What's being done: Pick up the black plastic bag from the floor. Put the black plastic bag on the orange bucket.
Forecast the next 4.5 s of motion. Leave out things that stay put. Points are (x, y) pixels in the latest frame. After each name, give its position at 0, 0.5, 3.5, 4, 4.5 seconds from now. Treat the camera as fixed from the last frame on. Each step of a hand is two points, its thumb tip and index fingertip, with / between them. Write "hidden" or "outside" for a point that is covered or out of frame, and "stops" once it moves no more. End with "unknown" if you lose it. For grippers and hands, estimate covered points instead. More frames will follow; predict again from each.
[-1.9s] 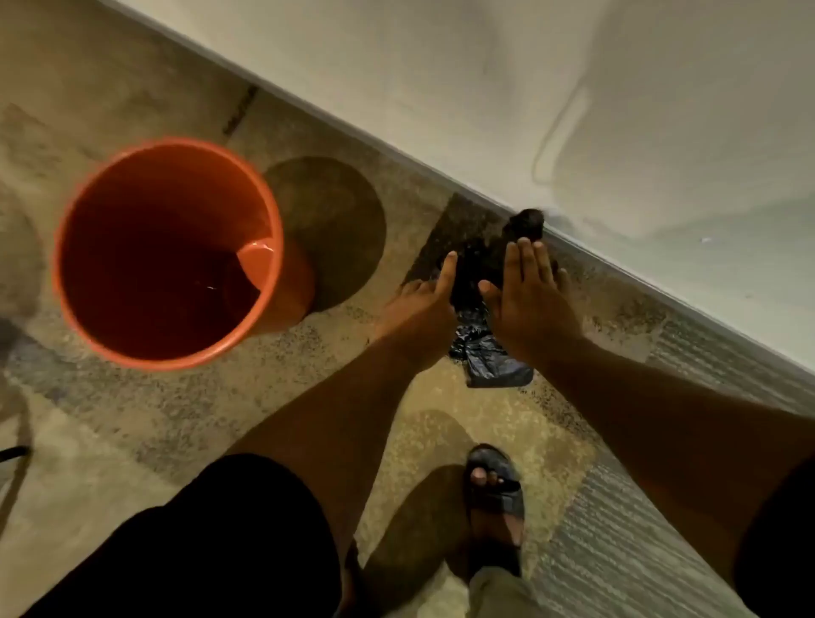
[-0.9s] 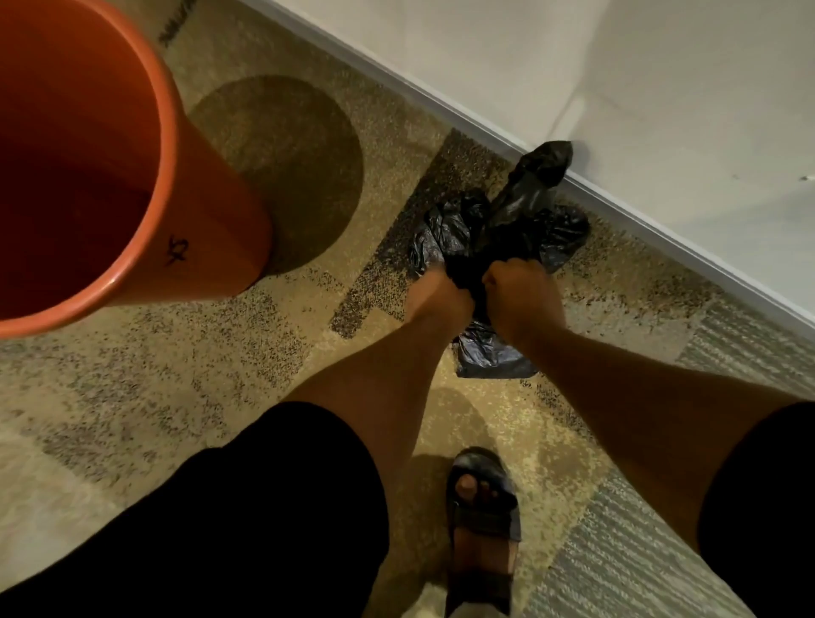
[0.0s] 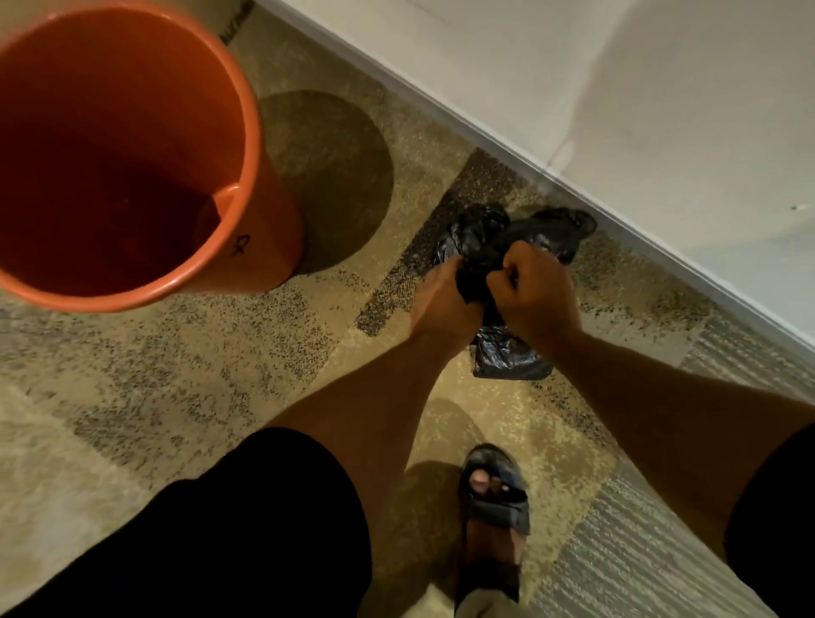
black plastic bag: (503, 252) (432, 245) (47, 55) (117, 190) (202, 236)
left hand: (478, 296)/(477, 273) (339, 198)/(352, 220) outside outside/(24, 141) (42, 127)/(113, 177)
right hand: (495, 271)/(507, 278) (489, 152)/(485, 151) unknown

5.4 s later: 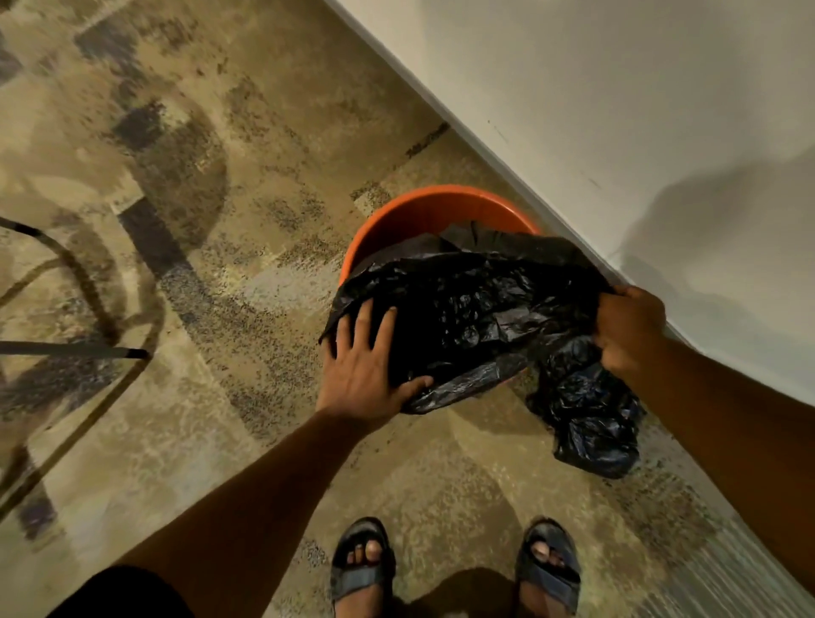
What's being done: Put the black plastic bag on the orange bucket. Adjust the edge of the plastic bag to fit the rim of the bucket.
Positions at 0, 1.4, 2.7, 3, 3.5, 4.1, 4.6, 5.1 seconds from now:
black plastic bag: (471, 312) (454, 316) (443, 292) (434, 300) (433, 299) (439, 299) (441, 297) (445, 283)
left hand: (430, 373)/(387, 308) (396, 315)/(394, 282) (392, 187)/(382, 197) (357, 237)/(362, 248) (335, 294)/(350, 310) (351, 375)/(361, 372) (344, 354)/(359, 349) (427, 310)/(441, 300)
right hand: (591, 301)/(593, 287) (522, 294)/(536, 266) (550, 208)/(542, 237) (550, 246)/(536, 251) (535, 288)/(546, 301) (518, 356)/(514, 342) (576, 314)/(572, 307) (429, 336)/(417, 287)

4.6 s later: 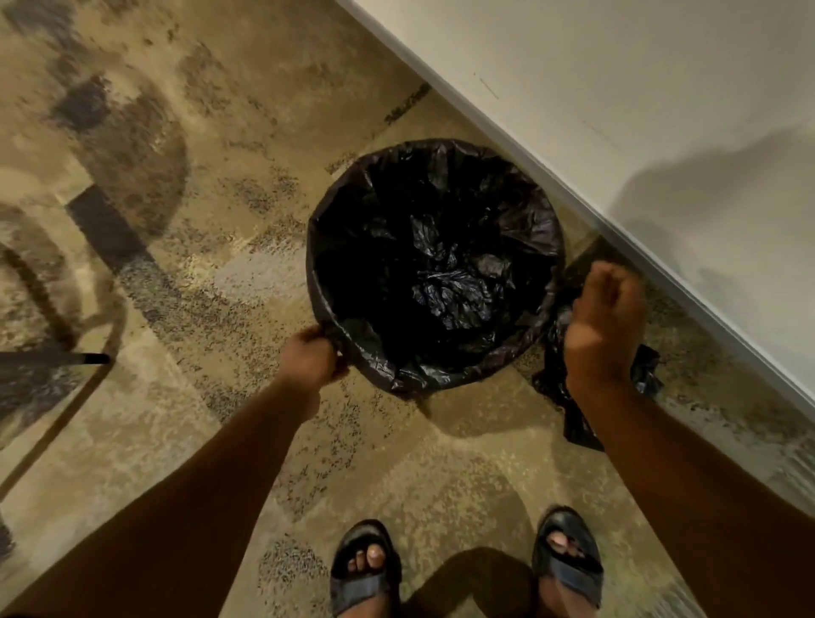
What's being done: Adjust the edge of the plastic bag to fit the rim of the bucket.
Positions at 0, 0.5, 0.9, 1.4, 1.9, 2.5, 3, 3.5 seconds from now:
black plastic bag: (436, 268) (440, 249) (443, 262) (435, 262) (435, 260) (435, 256) (435, 117) (446, 97)
orange bucket: (436, 270) (436, 270) (436, 270) (436, 270) (436, 270) (435, 259) (435, 126) (446, 111)
left hand: (328, 341)/(345, 334) (421, 281)/(436, 269) (385, 302)/(386, 270) (473, 359)/(469, 355) (380, 249)/(369, 235) (336, 297)/(338, 290) (341, 161)/(341, 167) (362, 131)/(359, 143)
right hand: (598, 272)/(591, 266) (424, 315)/(408, 261) (440, 295)/(443, 269) (471, 343)/(482, 347) (528, 226)/(535, 225) (531, 284)/(539, 304) (525, 151)/(539, 162) (534, 125)/(539, 128)

